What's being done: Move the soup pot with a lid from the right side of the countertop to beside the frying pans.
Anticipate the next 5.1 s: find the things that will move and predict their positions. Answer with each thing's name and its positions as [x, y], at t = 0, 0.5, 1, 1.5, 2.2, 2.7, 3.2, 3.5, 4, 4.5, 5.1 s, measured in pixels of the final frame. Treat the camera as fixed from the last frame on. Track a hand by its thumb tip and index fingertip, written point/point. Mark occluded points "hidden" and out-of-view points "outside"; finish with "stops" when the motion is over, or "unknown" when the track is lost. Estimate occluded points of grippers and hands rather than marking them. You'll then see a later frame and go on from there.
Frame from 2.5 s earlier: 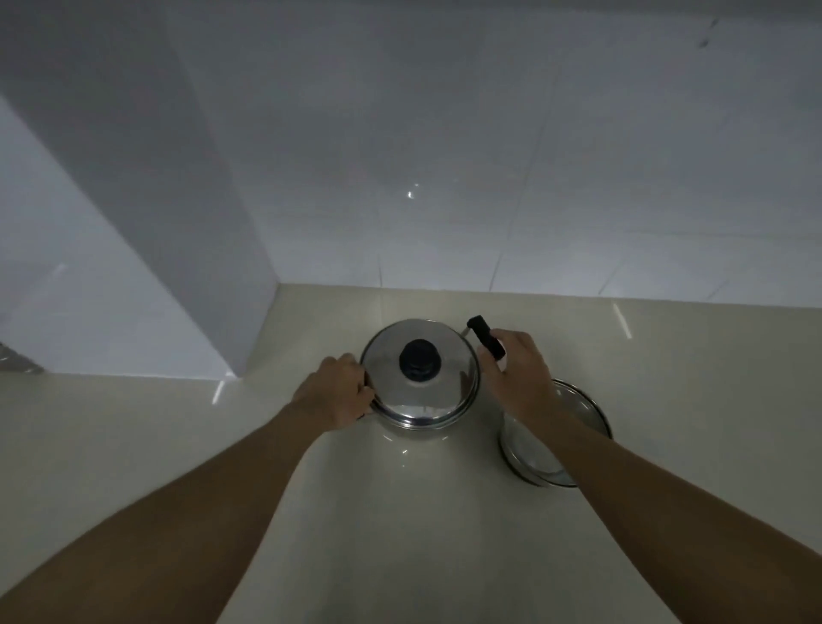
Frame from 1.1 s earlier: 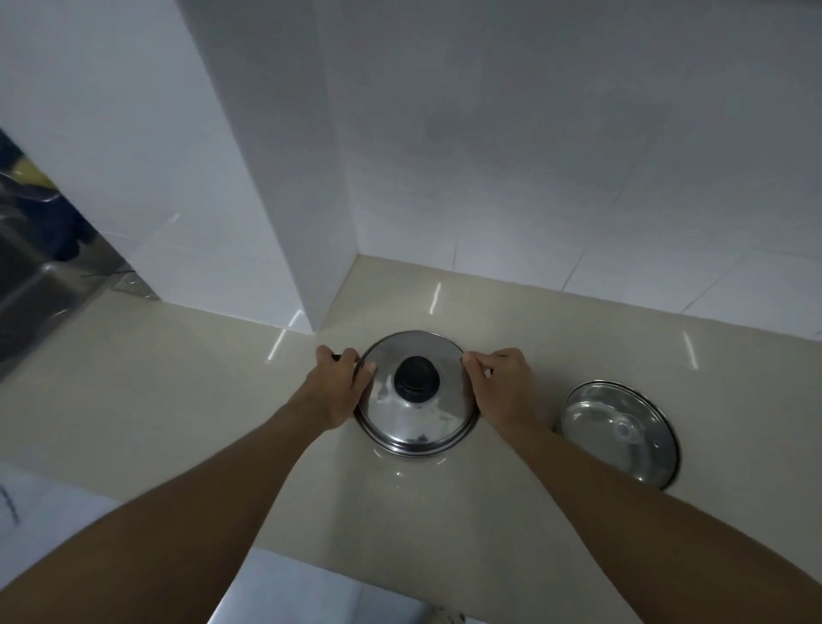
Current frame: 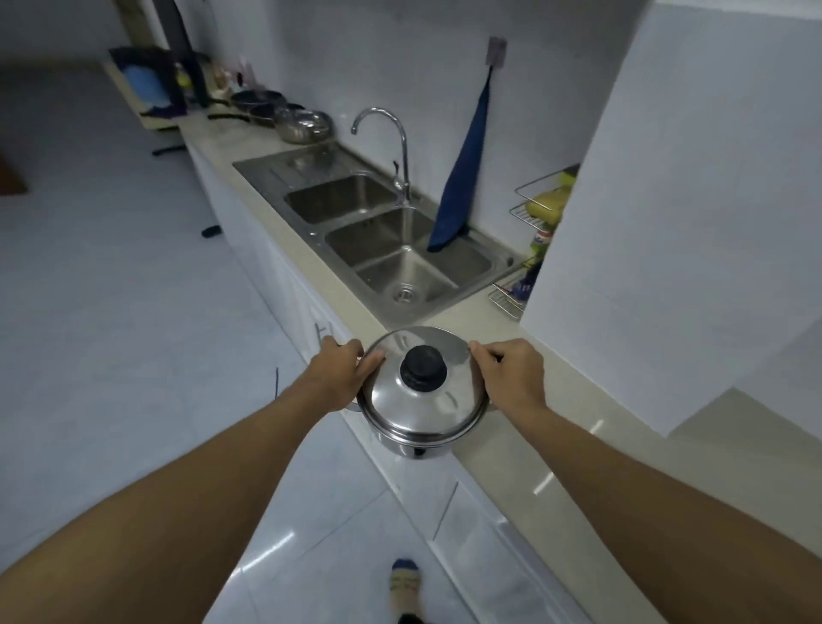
steel soup pot with lid: [423, 390] [323, 286] [245, 227] [215, 183] [188, 139] [160, 113] [163, 101] [169, 94] [185, 89] [210, 98] [214, 96]
left hand: [381, 351]/[360, 358] [285, 258]/[268, 273] [209, 201]/[199, 214] [184, 157]/[178, 169] [161, 121]/[155, 132] [137, 94]/[134, 105] [144, 84]/[141, 93] [152, 79]/[149, 88] [176, 75]/[175, 84] [202, 90]/[210, 87] [212, 86]/[220, 90]
right hand: [475, 343]/[482, 372] [353, 247]/[360, 267] [273, 194]/[281, 212] [238, 155]/[244, 167] [205, 116]/[211, 125] [179, 93]/[184, 104] [180, 84]/[184, 93] [185, 79]/[189, 89] [202, 80]/[202, 89] [224, 89]/[227, 96] [223, 89]/[235, 94]

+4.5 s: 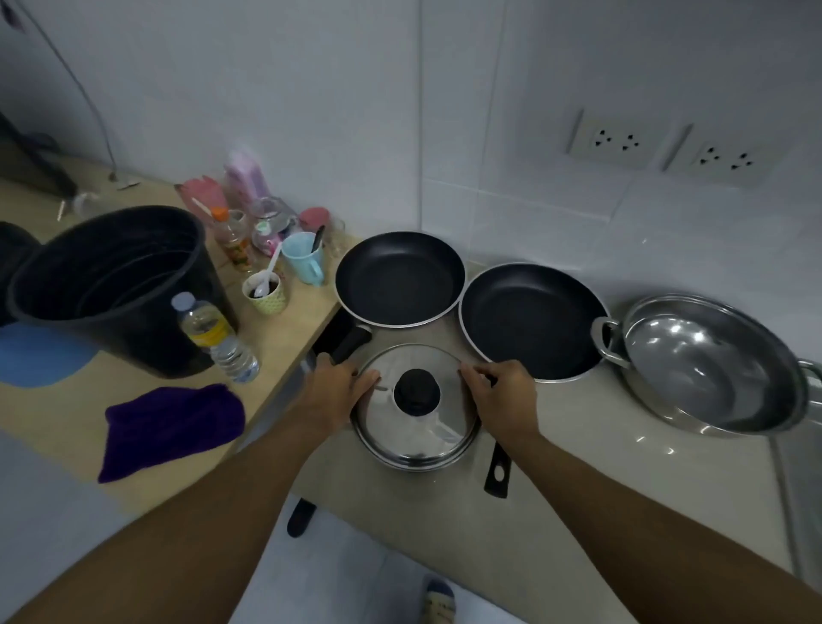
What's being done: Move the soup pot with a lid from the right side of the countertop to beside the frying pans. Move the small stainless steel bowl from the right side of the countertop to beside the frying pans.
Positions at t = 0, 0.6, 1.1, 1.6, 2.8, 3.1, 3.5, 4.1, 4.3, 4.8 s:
steel soup pot with lid: [416, 407] [415, 387] [425, 360] [427, 357] hidden hidden hidden hidden hidden hidden
left hand: [364, 386]/[359, 351] [383, 356]/[382, 342] [398, 326]/[402, 308] [404, 315]/[411, 298] outside outside unknown
right hand: [465, 365]/[469, 377] [450, 361]/[466, 348] [458, 337]/[477, 329] [464, 334]/[487, 319] outside unknown

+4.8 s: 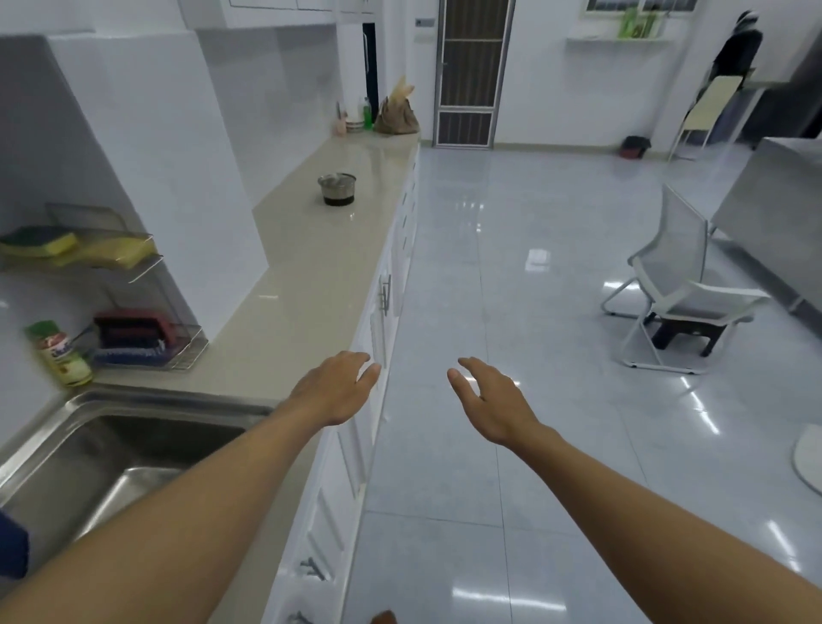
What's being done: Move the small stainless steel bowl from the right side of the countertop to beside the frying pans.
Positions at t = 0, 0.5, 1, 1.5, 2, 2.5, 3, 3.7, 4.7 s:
small stainless steel bowl: [338, 189] [338, 189] [338, 189] [338, 189] [338, 189] [338, 189] [337, 187] [338, 195] [322, 210]
left hand: [375, 364]/[366, 354] [384, 266]/[377, 267] [413, 212]/[405, 220] [391, 184]/[383, 188] [360, 172]/[354, 178] [336, 171]/[332, 180] [325, 176]/[320, 179] [330, 183]/[323, 182] [316, 196]/[301, 199]
right hand: [452, 373]/[461, 360] [435, 279]/[443, 276] [450, 218]/[455, 218] [432, 187]/[436, 188] [395, 170]/[400, 174] [364, 169]/[366, 175] [344, 169]/[345, 171] [343, 178]/[339, 178] [321, 182]/[310, 181]

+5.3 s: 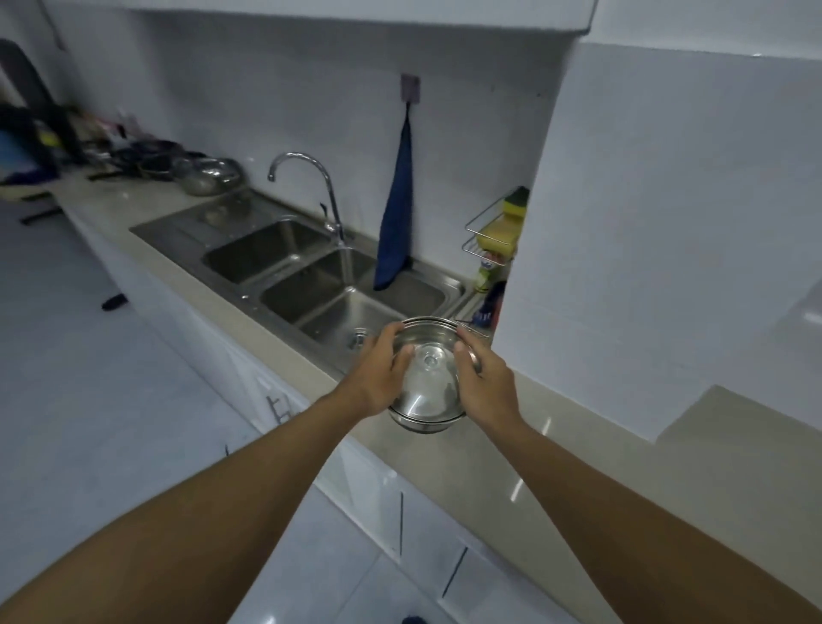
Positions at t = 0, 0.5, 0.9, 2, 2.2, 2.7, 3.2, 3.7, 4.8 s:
small stainless steel bowl: [429, 373] [306, 321] [197, 297] [99, 211] [89, 201] [80, 178] [99, 166] [125, 176] [153, 178]
left hand: [410, 345]/[406, 326] [280, 293]/[279, 284] [163, 268]/[167, 263] [66, 182]/[68, 181] [58, 174]/[62, 172] [55, 155]/[62, 153] [80, 145]/[86, 143] [113, 159]/[121, 157] [142, 159]/[158, 161]
right hand: [460, 345]/[457, 327] [320, 287]/[319, 278] [204, 263]/[204, 254] [104, 182]/[105, 180] [94, 174]/[95, 171] [83, 155]/[85, 151] [102, 145]/[105, 142] [129, 159]/[133, 155] [152, 164]/[168, 164]

